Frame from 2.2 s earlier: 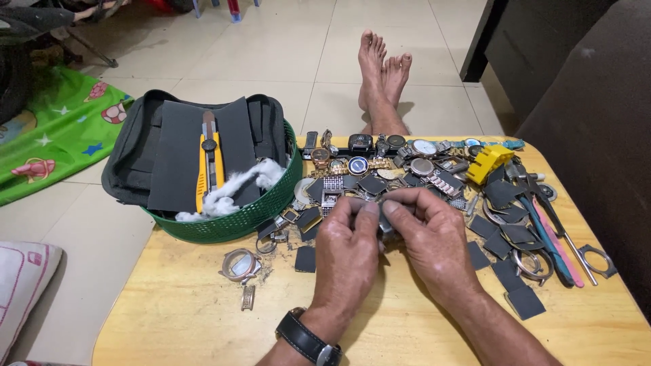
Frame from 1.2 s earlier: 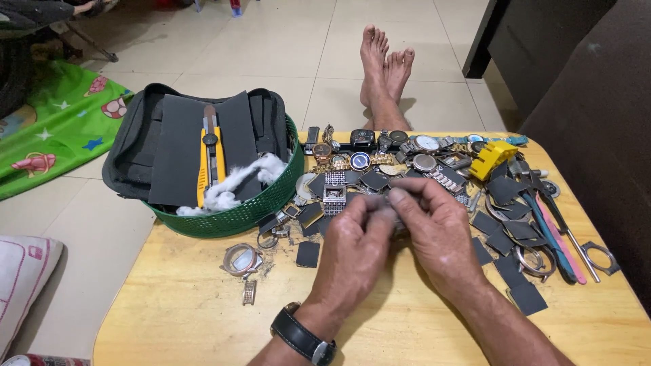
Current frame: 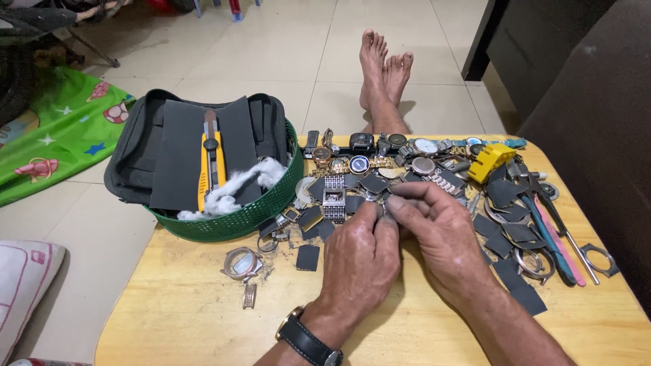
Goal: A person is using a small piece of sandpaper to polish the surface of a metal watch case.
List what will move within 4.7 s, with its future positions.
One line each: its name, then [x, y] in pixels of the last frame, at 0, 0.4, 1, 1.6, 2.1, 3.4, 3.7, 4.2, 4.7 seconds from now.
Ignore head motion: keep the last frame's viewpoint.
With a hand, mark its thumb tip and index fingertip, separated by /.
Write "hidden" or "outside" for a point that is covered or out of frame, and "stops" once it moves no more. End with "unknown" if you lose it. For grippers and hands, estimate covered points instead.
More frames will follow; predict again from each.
silver metal watch with link band: [384, 209] [386, 210] [389, 212] [392, 216] [395, 219] [387, 215] [391, 222] stops
left hand: [388, 220]/[387, 238] [395, 223]/[398, 241] [396, 225]/[406, 232] [392, 224]/[403, 230] [397, 230]/[407, 232] [380, 216]/[394, 213] [384, 215]/[394, 222] [377, 216]/[391, 224] [397, 228]/[403, 222]
right hand: [397, 208]/[392, 192] [396, 205]/[397, 192] [393, 203]/[384, 192] [389, 207]/[393, 183] [398, 197]/[396, 187] [407, 199]/[398, 190] [406, 202]/[400, 192] [409, 188]/[411, 192] [397, 207]/[401, 193]

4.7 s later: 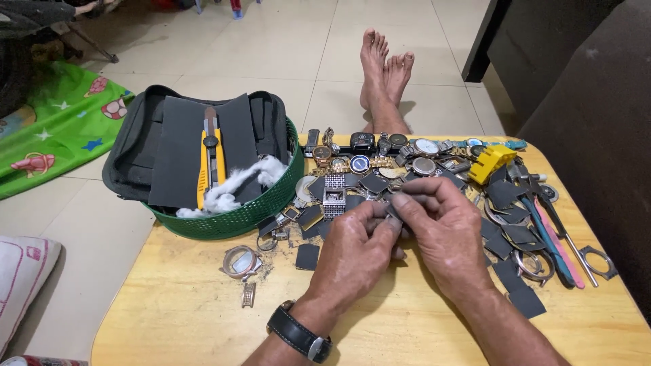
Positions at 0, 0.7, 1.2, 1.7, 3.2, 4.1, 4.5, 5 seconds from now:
silver metal watch with link band: [393, 217] [389, 209] [393, 216] [391, 214] [400, 211] [391, 215] [400, 213] [383, 206]
small dark sandpaper piece: [394, 208] [395, 198] [396, 203] [396, 207] [412, 199] [398, 207] [412, 201] [394, 209]
left hand: [398, 225]/[404, 220] [387, 215]/[395, 219] [395, 226]/[388, 197] [392, 224]/[391, 202] [391, 216]/[401, 223] [394, 226]/[397, 216] [395, 226]/[399, 222] [381, 207]/[378, 207]
right hand: [398, 205]/[402, 190] [407, 194]/[397, 197] [406, 201]/[410, 188] [403, 207]/[411, 174] [415, 195]/[416, 180] [400, 209]/[401, 187] [412, 196]/[415, 183] [403, 207]/[404, 195]

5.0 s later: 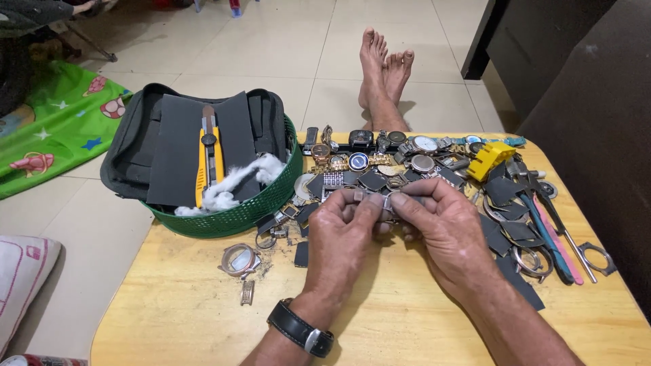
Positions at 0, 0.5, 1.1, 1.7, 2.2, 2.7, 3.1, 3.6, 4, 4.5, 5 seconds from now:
silver metal watch with link band: [382, 203] [378, 224] [381, 224] [396, 212] [392, 218] [382, 212] [388, 212] [382, 211] [393, 206] [393, 205] [399, 207]
small dark sandpaper piece: [394, 206] [383, 219] [390, 214] [401, 200] [392, 205] [390, 203] [390, 204] [387, 205] [398, 199] [397, 199] [406, 193]
left hand: [380, 205]/[377, 205] [369, 197]/[377, 208] [373, 205]/[372, 190] [398, 228]/[389, 197] [390, 222]/[400, 205] [392, 224]/[404, 223] [393, 220]/[406, 219] [389, 220]/[401, 218] [393, 212]/[405, 233] [398, 219]/[400, 233] [398, 220]/[403, 233]
right hand: [402, 204]/[403, 193] [386, 217]/[382, 209] [395, 204]/[396, 202] [407, 199]/[413, 183] [394, 209]/[390, 185] [387, 215]/[387, 174] [391, 203]/[385, 189] [388, 210]/[384, 186] [402, 197]/[404, 179] [401, 198]/[406, 173] [409, 189]/[414, 177]

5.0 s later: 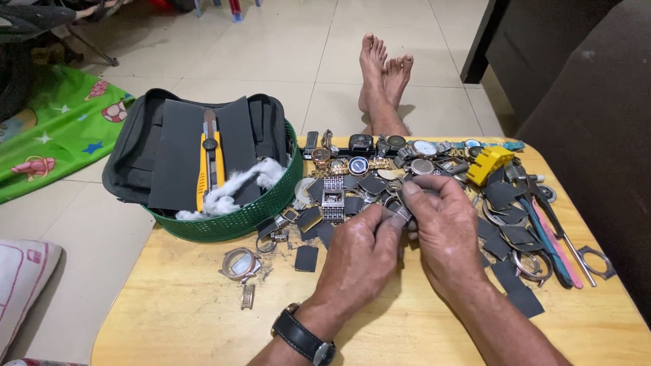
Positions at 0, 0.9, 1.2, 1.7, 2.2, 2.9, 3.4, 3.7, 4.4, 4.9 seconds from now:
silver metal watch with link band: [399, 211] [384, 210] [389, 210] [388, 211] [396, 210] [391, 212] [377, 216] [376, 214] [377, 220] [376, 209]
small dark sandpaper piece: [406, 197] [397, 206] [395, 204] [400, 205] [405, 198] [396, 206] [402, 209] [388, 215] [386, 220] [379, 231]
left hand: [398, 224]/[402, 237] [384, 217]/[394, 225] [390, 225]/[395, 235] [383, 219]/[398, 224] [392, 215]/[404, 227] [380, 219]/[391, 226] [389, 224]/[389, 219] [381, 214]/[386, 225] [362, 208]/[363, 191] [364, 203]/[352, 171]
right hand: [408, 193]/[413, 181] [400, 204]/[403, 183] [398, 203]/[405, 179] [402, 204]/[410, 177] [403, 192]/[408, 175] [398, 201]/[402, 195] [409, 201]/[396, 187] [393, 208]/[382, 190] [389, 214]/[379, 201] [383, 223]/[367, 201]

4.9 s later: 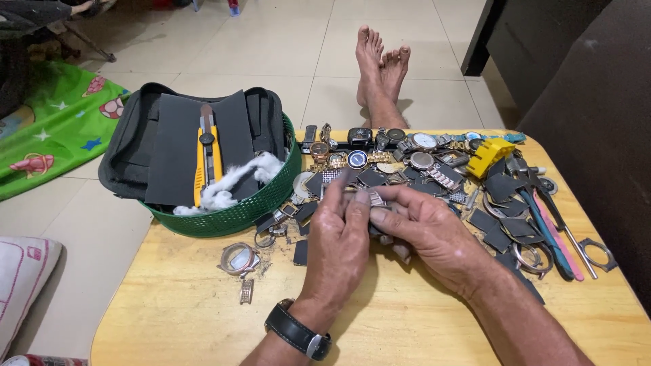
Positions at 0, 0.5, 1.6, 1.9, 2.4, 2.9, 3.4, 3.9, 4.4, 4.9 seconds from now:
silver metal watch with link band: [375, 203] [386, 208] [388, 211] [384, 210] [394, 208] [392, 213] [391, 211] [381, 204] [382, 197] [390, 204]
small dark sandpaper piece: [378, 226] [388, 196] [391, 205] [399, 194] [403, 196] [397, 202] [394, 201] [388, 188] [399, 192] [400, 189]
left hand: [364, 197]/[351, 166] [394, 218]/[397, 212] [391, 223]/[396, 208] [385, 223]/[389, 218] [385, 224]/[389, 223] [392, 226]/[391, 225] [383, 211]/[399, 214] [376, 206]/[384, 186] [378, 206]/[381, 187] [380, 209]/[393, 196]
right hand: [383, 217]/[366, 195] [396, 193]/[390, 198] [392, 205]/[405, 170] [387, 204]/[407, 171] [405, 187]/[404, 174] [399, 197]/[405, 175] [397, 197]/[406, 170] [394, 196]/[388, 190] [408, 189]/[404, 200] [405, 190]/[407, 178]

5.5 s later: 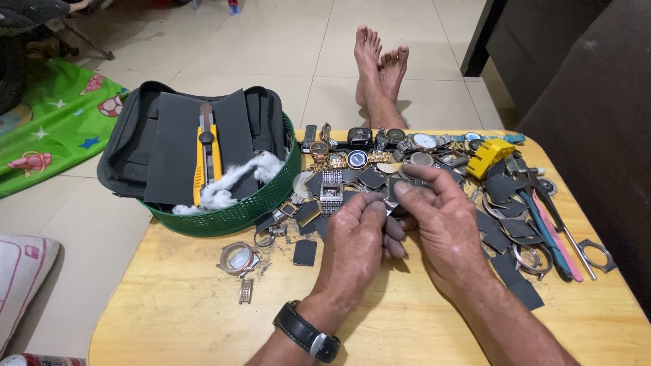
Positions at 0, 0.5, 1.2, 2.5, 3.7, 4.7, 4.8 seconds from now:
silver metal watch with link band: [389, 205] [388, 206] [402, 205] [387, 206] stops
small dark sandpaper piece: [399, 190] [400, 195] [409, 193] [401, 199] [399, 206] [397, 196] [392, 200]
left hand: [383, 206]/[397, 203] [384, 206]/[398, 202] [401, 221]/[410, 223] [390, 219]/[397, 219] [392, 215]/[400, 214] [391, 214]/[400, 223] [390, 210]/[399, 215]
right hand: [402, 195]/[403, 170] [400, 201]/[405, 167] [413, 192]/[418, 171] [410, 191]/[411, 185] [400, 199]/[400, 184] [396, 191]/[396, 181] [391, 199]/[387, 183]

